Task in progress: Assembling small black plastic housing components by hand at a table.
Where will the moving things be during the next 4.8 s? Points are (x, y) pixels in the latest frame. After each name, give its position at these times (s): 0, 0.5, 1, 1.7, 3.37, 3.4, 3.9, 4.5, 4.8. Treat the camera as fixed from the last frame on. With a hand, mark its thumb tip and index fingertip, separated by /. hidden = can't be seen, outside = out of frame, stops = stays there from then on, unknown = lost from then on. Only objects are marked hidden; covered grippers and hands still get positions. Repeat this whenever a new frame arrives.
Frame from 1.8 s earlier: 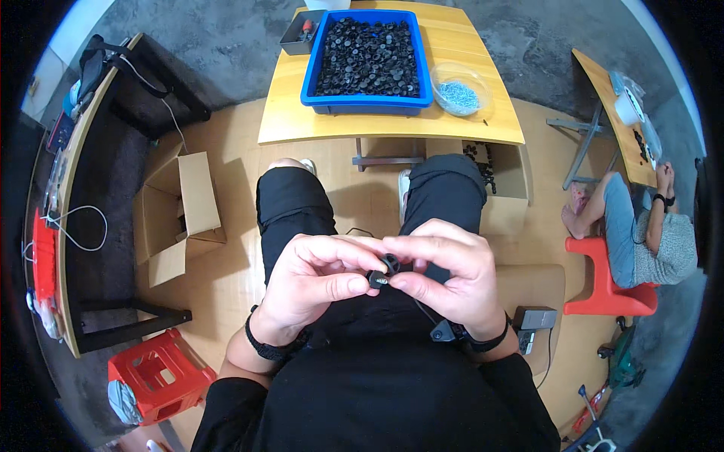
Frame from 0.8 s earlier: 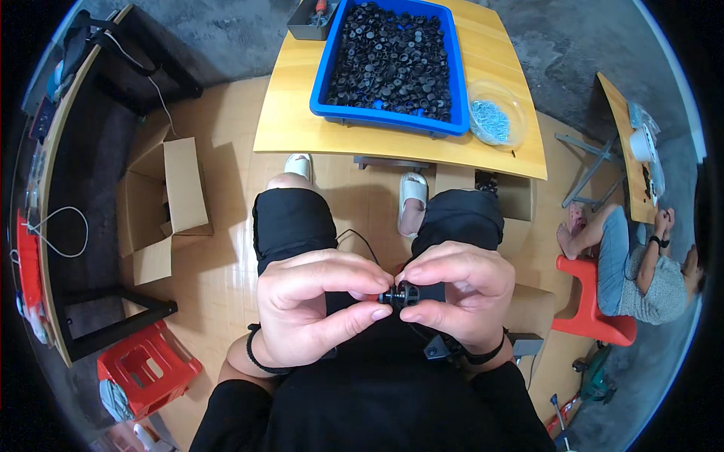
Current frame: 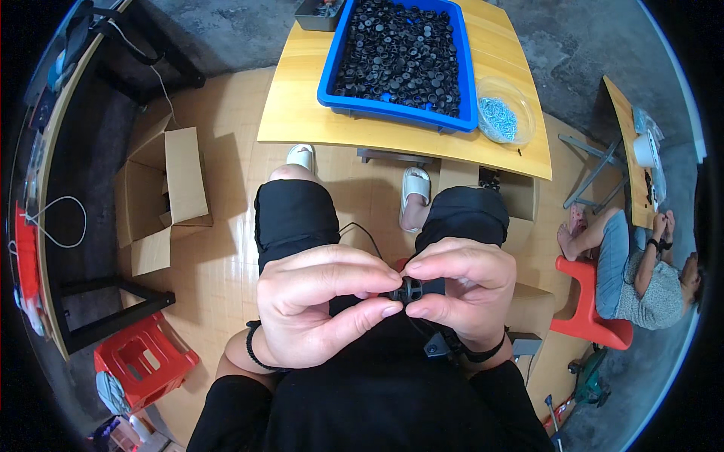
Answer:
left hand: (392, 304)/(391, 281) (398, 325)/(395, 305) (400, 322)/(397, 307) (405, 308)/(409, 250) (427, 214)/(423, 181) (421, 208)/(418, 177) (378, 77)/(379, 69) (382, 77)/(385, 71) (386, 97)/(391, 87)
right hand: (403, 309)/(409, 265) (406, 312)/(404, 274) (400, 308)/(396, 270) (406, 296)/(395, 271) (516, 201)/(519, 183) (534, 194)/(537, 178) (555, 183)/(561, 181) (485, 107)/(487, 105) (482, 107)/(488, 111)

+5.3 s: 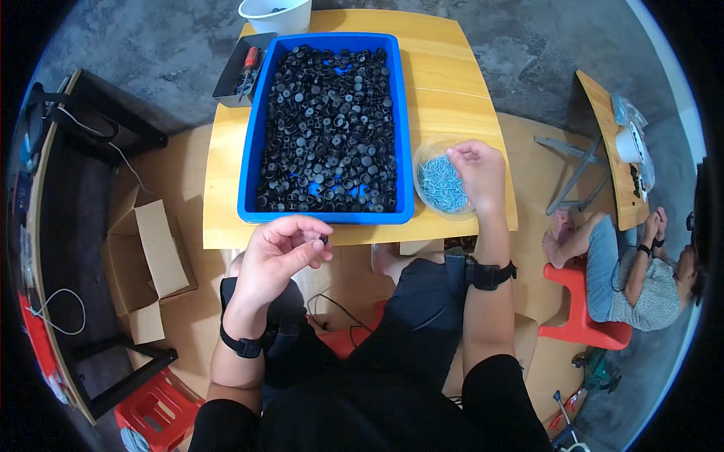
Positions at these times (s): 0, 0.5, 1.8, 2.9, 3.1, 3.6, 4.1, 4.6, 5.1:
small black plastic plunger: (324, 238) (350, 235) hidden (420, 172) (427, 175) (421, 195) (413, 222) (400, 258) (322, 340)
small metal spring: hidden hidden (460, 182) (464, 173) (463, 174) (466, 194) (470, 220) (473, 253) (337, 342)
left hand: (320, 244)/(326, 231) (346, 217)/(365, 229) (454, 170)/(457, 188) (448, 168)/(450, 171) (458, 174)/(457, 173) (458, 162)/(450, 178) (434, 177)/(439, 170) (406, 272)/(398, 235) (321, 341)/(312, 313)
right hand: (447, 152)/(451, 155) (466, 157)/(459, 158) (474, 169)/(457, 184) (473, 178)/(469, 178) (468, 177)/(466, 176) (468, 177)/(472, 174) (482, 182)/(478, 172) (489, 250)/(478, 248) (340, 351)/(349, 335)

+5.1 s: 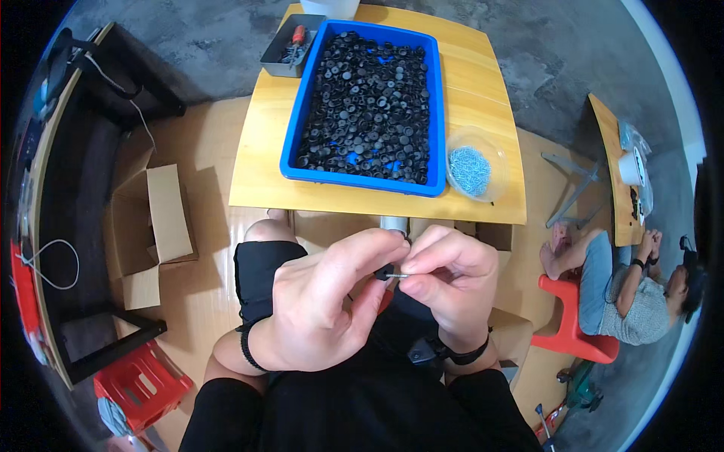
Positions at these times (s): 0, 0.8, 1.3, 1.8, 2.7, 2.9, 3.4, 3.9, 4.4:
small black plastic plunger: (384, 272) hidden hidden (319, 229) (283, 211) (277, 210) (310, 239) (327, 253) (293, 236)
small metal spring: (397, 276) hidden hidden hidden (290, 211) (283, 210) (318, 241) (338, 254) (301, 237)
small black plastic cap: hidden hidden hidden hidden hidden (335, 148) (337, 225) (365, 231) hidden
left hand: (375, 280)/(387, 236) (355, 266)/(357, 216) (324, 247)/(331, 209) (317, 240)/(322, 218) (280, 217)/(280, 202) (273, 217)/(272, 200) (305, 250)/(308, 225) (322, 268)/(320, 241) (290, 241)/(289, 226)
right hand: (398, 285)/(410, 267) (365, 268)/(375, 263) (334, 247)/(348, 242) (324, 236)/(329, 227) (342, 146)/(346, 134) (339, 155)/(337, 141) (331, 237)/(334, 208) (364, 246)/(367, 221) (382, 153)/(385, 141)

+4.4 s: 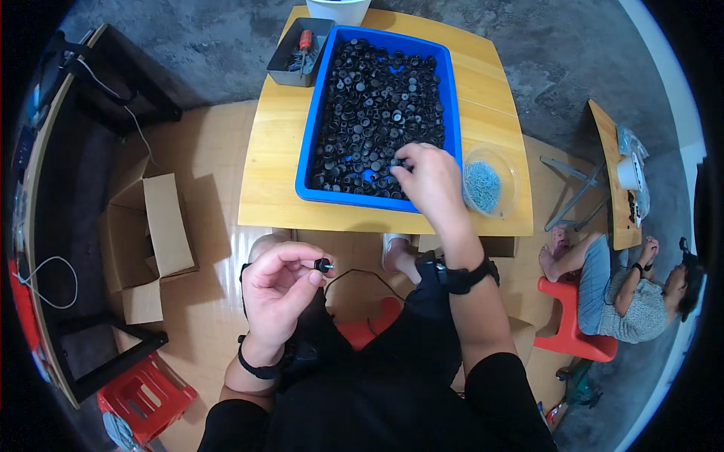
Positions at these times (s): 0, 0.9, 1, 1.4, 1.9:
small black plastic plunger: (322, 266) (372, 272) (388, 279) (395, 291) (392, 298)
small metal spring: (330, 267) (385, 269) (398, 273) hidden hidden
round black plastic housing: (397, 164) (404, 254) (412, 266) (410, 279) (406, 286)
left hand: (319, 271)/(317, 255) (364, 284)/(362, 257) (378, 289)/(378, 267) (389, 295)/(388, 280) (384, 304)/(383, 286)
right hand: (400, 170)/(403, 157) (420, 258)/(395, 235) (429, 267)/(398, 246) (422, 288)/(401, 256) (421, 299)/(401, 263)

